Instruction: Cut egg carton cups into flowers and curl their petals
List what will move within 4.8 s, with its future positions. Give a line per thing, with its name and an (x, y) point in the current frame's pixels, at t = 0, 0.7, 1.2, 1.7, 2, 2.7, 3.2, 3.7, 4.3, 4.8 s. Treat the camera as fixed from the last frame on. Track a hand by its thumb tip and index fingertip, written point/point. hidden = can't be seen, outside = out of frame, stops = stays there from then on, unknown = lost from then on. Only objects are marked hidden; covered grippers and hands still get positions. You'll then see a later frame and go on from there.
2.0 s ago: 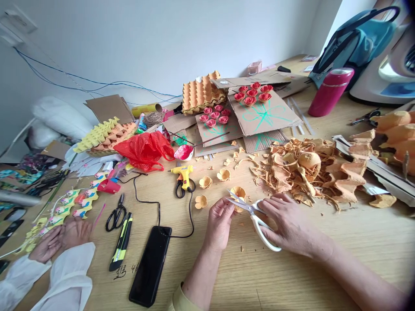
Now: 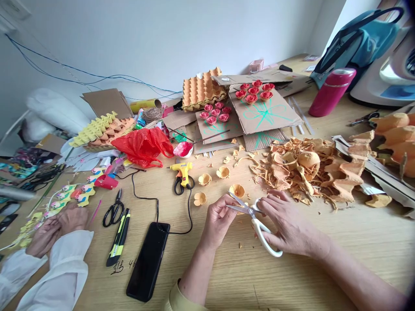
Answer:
white-handled scissors: (255, 219) (256, 221) (256, 221) (260, 206) (262, 200) (271, 195) (266, 199) (254, 213) (252, 218) (253, 219)
orange egg carton cup: (235, 209) (233, 210) (233, 210) (240, 214) (246, 220) (248, 208) (243, 204) (231, 199) stops
left hand: (239, 206)/(242, 212) (239, 206)/(239, 212) (238, 208)/(238, 213) (243, 211)/(241, 208) (255, 222)/(246, 210) (256, 221)/(251, 201) (247, 212)/(246, 206) (234, 203)/(232, 205) (233, 205)/(232, 205) (239, 207)/(238, 210)
right hand: (258, 227)/(264, 223) (256, 229)/(265, 225) (258, 229)/(264, 224) (257, 216)/(263, 216) (254, 220)/(257, 214) (257, 216)/(259, 204) (255, 218)/(259, 212) (248, 225)/(258, 226) (248, 229)/(256, 227) (249, 232)/(255, 226)

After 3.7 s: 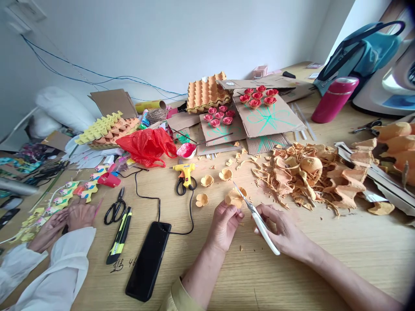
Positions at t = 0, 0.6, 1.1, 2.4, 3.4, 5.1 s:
orange egg carton cup: (234, 200) (232, 199) (234, 200) (232, 199) (233, 200) (244, 208)
right hand: (250, 227)/(259, 229) (250, 232)/(258, 230) (251, 234)/(257, 228) (255, 233)/(265, 233) (257, 221)/(269, 227) unknown

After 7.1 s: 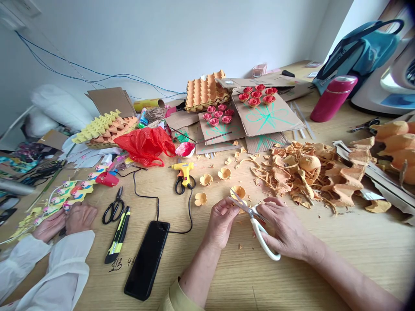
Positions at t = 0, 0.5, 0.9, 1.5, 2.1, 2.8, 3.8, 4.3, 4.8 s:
white-handled scissors: (254, 220) (255, 220) (256, 221) (256, 222) (256, 219) (262, 202) (268, 199) (255, 217) (254, 219)
orange egg carton cup: (236, 206) (236, 208) (236, 209) (234, 210) (231, 208) (247, 220) (247, 208) (230, 197) (231, 198)
left hand: (240, 207)/(240, 206) (241, 208)/(242, 208) (244, 208)/(244, 211) (243, 212)/(241, 214) (239, 211)/(239, 213) (258, 229)/(247, 213) (251, 215)/(249, 209) (230, 202)/(229, 208) (233, 204)/(233, 208)
right hand: (254, 229)/(262, 228) (256, 228)/(264, 227) (257, 229)/(264, 227) (258, 230)/(263, 225) (257, 226)/(264, 228) (256, 221)/(256, 215) (256, 217)/(261, 211) (249, 223)/(258, 230) (250, 227)/(260, 229)

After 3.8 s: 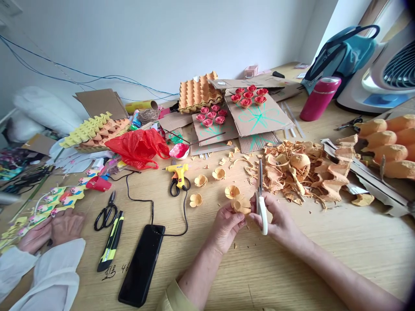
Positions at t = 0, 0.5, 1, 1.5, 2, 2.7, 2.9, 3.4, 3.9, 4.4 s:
white-handled scissors: (261, 198) (249, 216) (248, 217) (248, 218) (248, 220) (248, 220) (247, 219) (249, 221) (250, 212) (264, 195)
orange egg carton cup: (241, 207) (224, 198) (225, 198) (227, 199) (226, 199) (225, 197) (224, 197) (223, 197) (226, 198) (241, 211)
left hand: (245, 215)/(243, 208) (224, 203)/(223, 208) (227, 204)/(227, 208) (233, 206)/(232, 209) (234, 207)/(233, 209) (231, 207)/(231, 209) (233, 208)/(232, 207) (231, 208)/(230, 203) (230, 208)/(229, 203) (242, 216)/(246, 208)
right hand: (250, 216)/(254, 210) (243, 222)/(253, 229) (244, 226)/(254, 227) (245, 229)/(252, 224) (245, 235)/(250, 225) (249, 233)/(256, 229) (249, 232)/(255, 227) (250, 232)/(258, 228) (248, 220)/(256, 223) (249, 221)/(252, 208)

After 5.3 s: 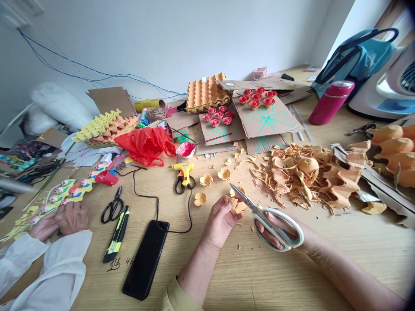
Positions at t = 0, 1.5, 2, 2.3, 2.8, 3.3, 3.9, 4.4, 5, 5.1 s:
white-handled scissors: (261, 213) (253, 215) (254, 217) (254, 218) (255, 219) (256, 220) (256, 222) (255, 220) (263, 199) (265, 199)
orange egg carton cup: (237, 206) (233, 203) (235, 206) (235, 206) (236, 208) (235, 209) (234, 210) (231, 208) (243, 214) (244, 216)
left hand: (231, 204)/(230, 204) (234, 201)/(231, 203) (240, 205)/(239, 206) (241, 207)/(240, 206) (241, 207)/(242, 206) (241, 208)/(243, 210) (242, 210)/(240, 213) (238, 210)/(237, 214) (248, 216)/(243, 205) (248, 216)/(244, 207)
right hand: (265, 214)/(259, 232) (254, 222)/(258, 217) (252, 225)/(257, 217) (254, 226)/(257, 215) (256, 227)/(261, 221) (257, 229)/(264, 224) (256, 232)/(264, 226) (257, 228)/(264, 227) (258, 216)/(261, 214) (259, 217)/(260, 213)

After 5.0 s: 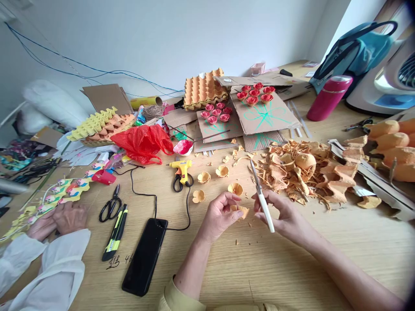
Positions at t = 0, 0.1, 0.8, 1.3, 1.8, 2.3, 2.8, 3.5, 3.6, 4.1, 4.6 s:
white-handled scissors: (261, 195) (262, 196) (255, 217) (255, 218) (255, 218) (257, 207) (260, 199) (267, 195) (265, 196) (251, 214) (250, 215)
orange egg carton cup: (241, 211) (241, 212) (233, 209) (233, 209) (233, 208) (236, 209) (243, 215) (244, 204) (243, 203) (226, 196) (228, 196)
left hand: (245, 212)/(240, 202) (246, 213)/(242, 203) (237, 205)/(237, 207) (238, 206)/(237, 210) (239, 208)/(238, 211) (239, 208)/(238, 210) (253, 225)/(247, 208) (251, 214)/(243, 195) (248, 211)/(239, 193) (232, 202)/(222, 187) (237, 205)/(226, 189)
right hand: (255, 213)/(259, 210) (256, 213)/(258, 209) (255, 223)/(259, 221) (254, 225)/(260, 223) (255, 226)/(262, 224) (255, 215)/(263, 216) (252, 218)/(255, 212) (252, 214)/(257, 207) (252, 214)/(258, 209) (246, 222)/(257, 225) (247, 224)/(255, 223)

